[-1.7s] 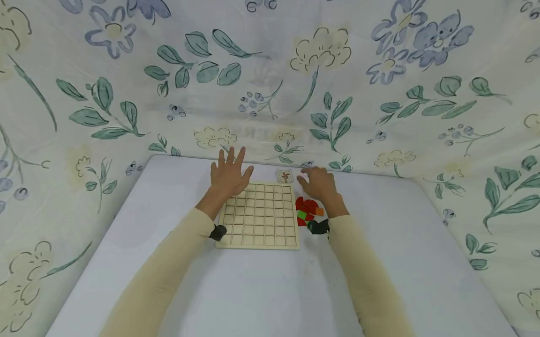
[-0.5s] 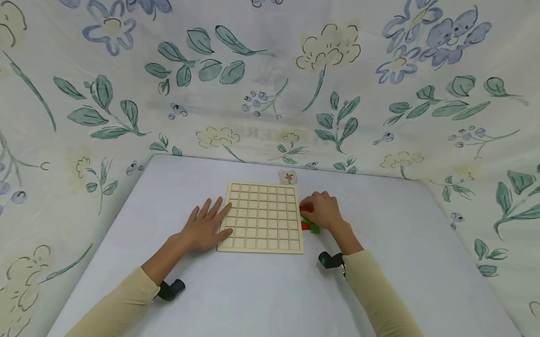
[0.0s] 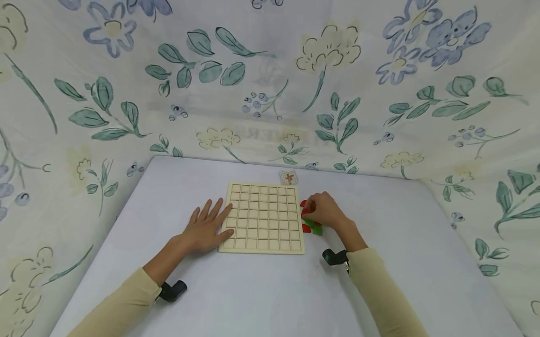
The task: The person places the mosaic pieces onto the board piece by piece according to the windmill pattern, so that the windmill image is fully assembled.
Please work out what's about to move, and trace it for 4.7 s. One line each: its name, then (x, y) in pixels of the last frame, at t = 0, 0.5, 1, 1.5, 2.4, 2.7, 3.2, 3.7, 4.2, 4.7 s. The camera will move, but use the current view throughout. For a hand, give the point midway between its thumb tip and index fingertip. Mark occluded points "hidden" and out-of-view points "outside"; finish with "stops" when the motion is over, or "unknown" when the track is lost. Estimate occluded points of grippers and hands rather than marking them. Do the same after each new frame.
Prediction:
red quarter-circle tile: (304, 203) (300, 201) (281, 198) (272, 197) (264, 200) stops
right hand: (299, 214) (293, 203) (276, 199) (266, 195) (259, 198) (256, 199) (258, 197) (258, 198) (266, 199) (288, 204)

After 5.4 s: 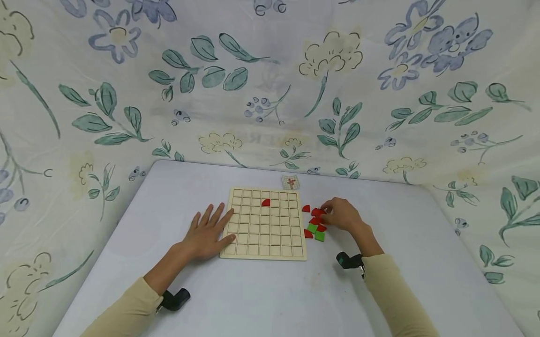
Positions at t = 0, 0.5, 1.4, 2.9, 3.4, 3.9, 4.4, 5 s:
red quarter-circle tile: (323, 211) (322, 210) (319, 206) (290, 207) (283, 205) (277, 206) (270, 207) (265, 209)
right hand: (315, 214) (315, 213) (310, 206) (286, 205) (279, 202) (273, 203) (265, 207) (261, 209)

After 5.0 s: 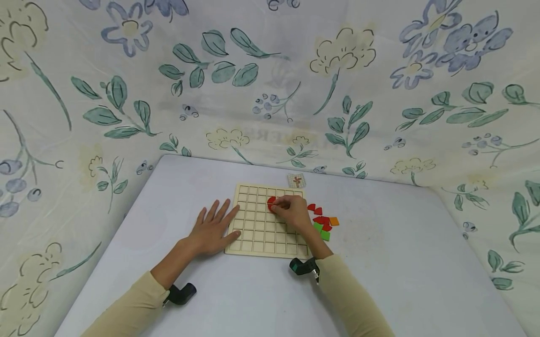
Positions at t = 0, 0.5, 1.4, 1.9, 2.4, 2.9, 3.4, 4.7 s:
red quarter-circle tile: (311, 207) (311, 207) (311, 207) (311, 207) (311, 207) (314, 208) (309, 204) (285, 208)
right hand: (267, 206) (265, 207) (269, 208) (290, 209) (306, 208) (307, 209) (304, 204) (281, 206)

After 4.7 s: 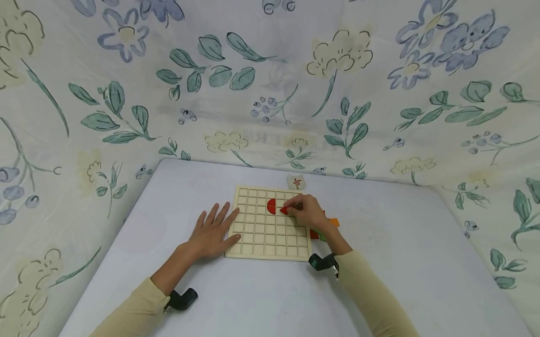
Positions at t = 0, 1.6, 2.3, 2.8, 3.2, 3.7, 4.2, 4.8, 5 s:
red quarter-circle tile: hidden hidden hidden (322, 214) (322, 217) (323, 219) (318, 214) (303, 213) (298, 212)
right hand: (281, 208) (294, 209) (311, 211) (314, 215) (315, 218) (317, 219) (313, 214) (299, 212) (294, 212)

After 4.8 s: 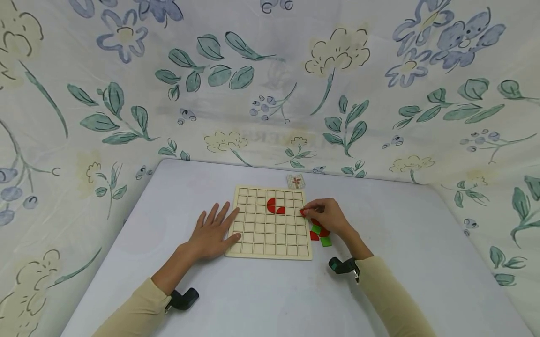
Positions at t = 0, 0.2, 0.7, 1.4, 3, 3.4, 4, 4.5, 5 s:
red quarter-circle tile: (303, 212) (297, 211) (292, 210) stops
right hand: (299, 211) (294, 210) (287, 209) (282, 213) (295, 211) (303, 216) (317, 224) (311, 222) (310, 224)

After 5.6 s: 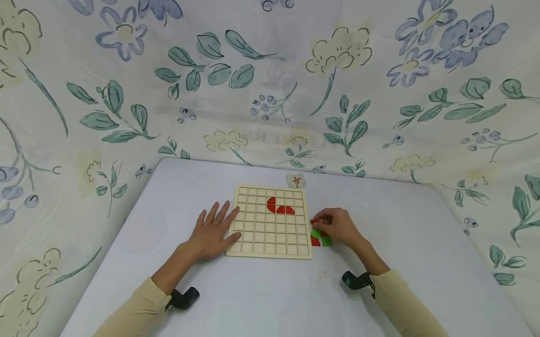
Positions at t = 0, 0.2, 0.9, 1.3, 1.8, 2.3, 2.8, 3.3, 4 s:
red quarter-circle tile: (314, 221) (313, 219) (305, 211) (294, 209) (281, 211) (271, 215) stops
right hand: (308, 224) (308, 222) (298, 211) (289, 210) (277, 211) (267, 213) (265, 216) (265, 216) (281, 218)

